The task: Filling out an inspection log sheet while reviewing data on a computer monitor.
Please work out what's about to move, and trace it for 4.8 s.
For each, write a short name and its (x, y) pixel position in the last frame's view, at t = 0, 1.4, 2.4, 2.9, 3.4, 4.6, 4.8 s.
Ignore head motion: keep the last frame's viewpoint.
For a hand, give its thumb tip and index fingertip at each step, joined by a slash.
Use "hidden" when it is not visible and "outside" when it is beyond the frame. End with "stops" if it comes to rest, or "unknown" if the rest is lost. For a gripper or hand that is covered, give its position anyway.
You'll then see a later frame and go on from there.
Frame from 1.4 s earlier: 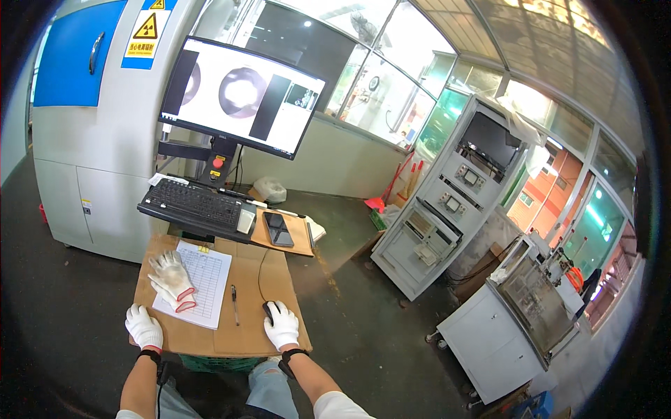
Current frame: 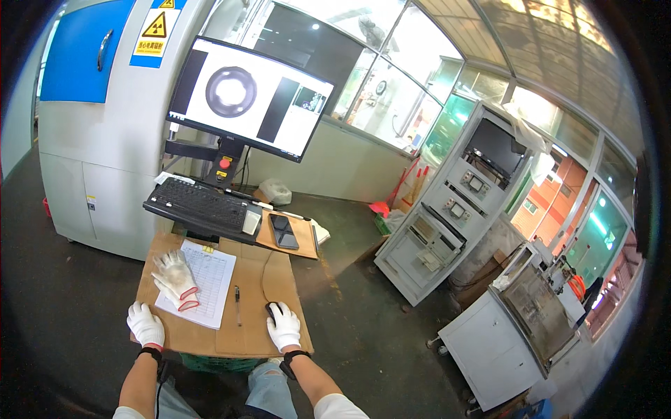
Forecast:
left hand: (153, 317)/(145, 308) (154, 317)/(148, 308) (155, 317)/(148, 309) (154, 318)/(146, 309) (153, 317)/(146, 307) (160, 356)/(158, 343) (154, 348)/(151, 335)

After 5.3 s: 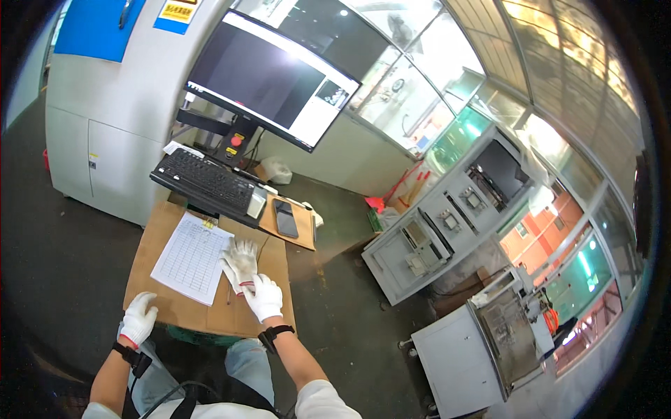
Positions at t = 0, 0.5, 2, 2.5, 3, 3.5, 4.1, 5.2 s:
black pen: (230, 293) (230, 293) (230, 293) (230, 293) (230, 293) (239, 269) (226, 256) (219, 302)
small handwritten paper slip: (173, 148) (173, 148) (182, 145) (153, 99) (175, 292) (172, 305) (184, 291) (116, 266)
left hand: (153, 311)/(152, 299) (125, 331)/(126, 324) (171, 146)/(163, 155) (118, 108)/(119, 104) (165, 279)/(161, 270) (150, 292)/(147, 293) (172, 288)/(168, 290) (92, 253)/(106, 240)
right hand: (245, 289)/(253, 277) (273, 295)/(280, 283) (220, 179)/(221, 169) (215, 304)/(211, 281) (249, 249)/(251, 239) (238, 281)/(246, 279) (228, 270)/(230, 270) (225, 321)/(217, 308)

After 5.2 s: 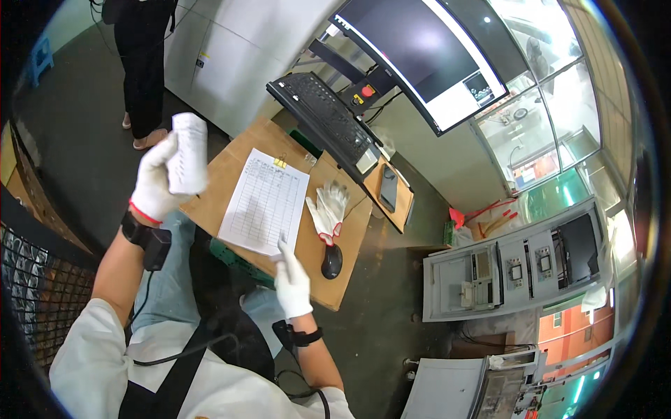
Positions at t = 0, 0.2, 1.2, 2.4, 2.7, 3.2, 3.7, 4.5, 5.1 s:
black pen: (282, 243) (305, 275) (273, 225) (246, 211) (246, 212) (247, 213) (273, 195) (271, 179) (271, 180)
small handwritten paper slip: (189, 154) (256, 184) (241, 215) stops
left hand: (164, 136)/(186, 129) (220, 168)/(233, 161) (222, 208)/(220, 203) stops
right hand: (276, 264)/(274, 247) (309, 266)/(309, 247) (257, 240)/(268, 230) (240, 230)/(239, 216) (240, 231)/(238, 217) (239, 232)/(238, 217) (268, 217)/(266, 205) (266, 200)/(267, 189) (269, 201)/(270, 190)

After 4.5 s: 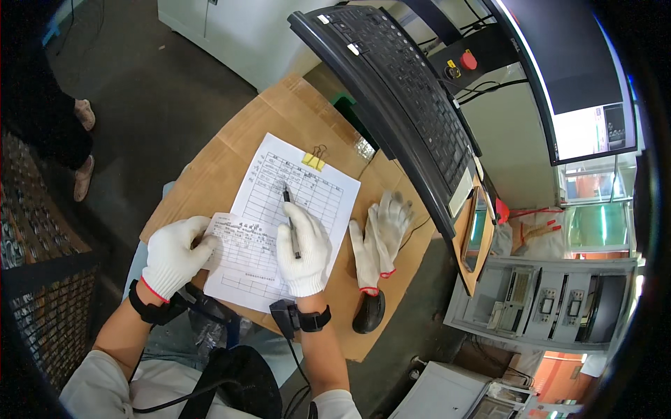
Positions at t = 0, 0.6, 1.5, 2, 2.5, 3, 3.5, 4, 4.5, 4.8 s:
black pen: (290, 221) (296, 221) (295, 223) (296, 228) (342, 217) (334, 215) (338, 220) (338, 216) (326, 211) (340, 216)
small handwritten paper slip: (243, 244) (242, 241) (242, 241) (241, 241) (244, 243) (249, 230) stops
left hand: (211, 241)/(207, 228) (211, 238)/(207, 226) (211, 239)/(206, 224) (212, 239)/(206, 224) (211, 234)/(207, 222) (218, 220)/(218, 211) stops
right hand: (285, 227)/(289, 208) (291, 227)/(293, 208) (290, 227)/(293, 209) (290, 230)/(292, 213) (347, 209)/(330, 198) (312, 195)/(319, 203) (317, 189)/(325, 197) (313, 186)/(315, 199) (306, 189)/(305, 187) (322, 195)/(324, 188)

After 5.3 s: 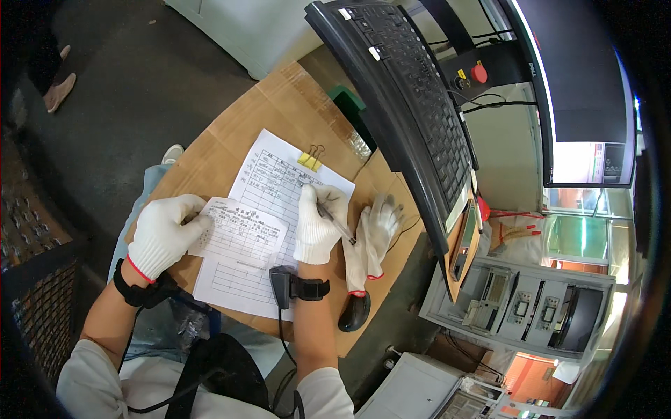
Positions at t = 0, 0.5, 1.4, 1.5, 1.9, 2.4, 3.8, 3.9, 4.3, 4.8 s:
right hand: (306, 189)/(313, 192) (304, 189)/(306, 200) (304, 187)/(305, 199) (304, 186)/(305, 198) (302, 186)/(304, 198) (304, 187)/(305, 200) (319, 191)/(318, 203) (324, 192)/(322, 204) (317, 192)/(318, 205) (314, 191)/(316, 204)

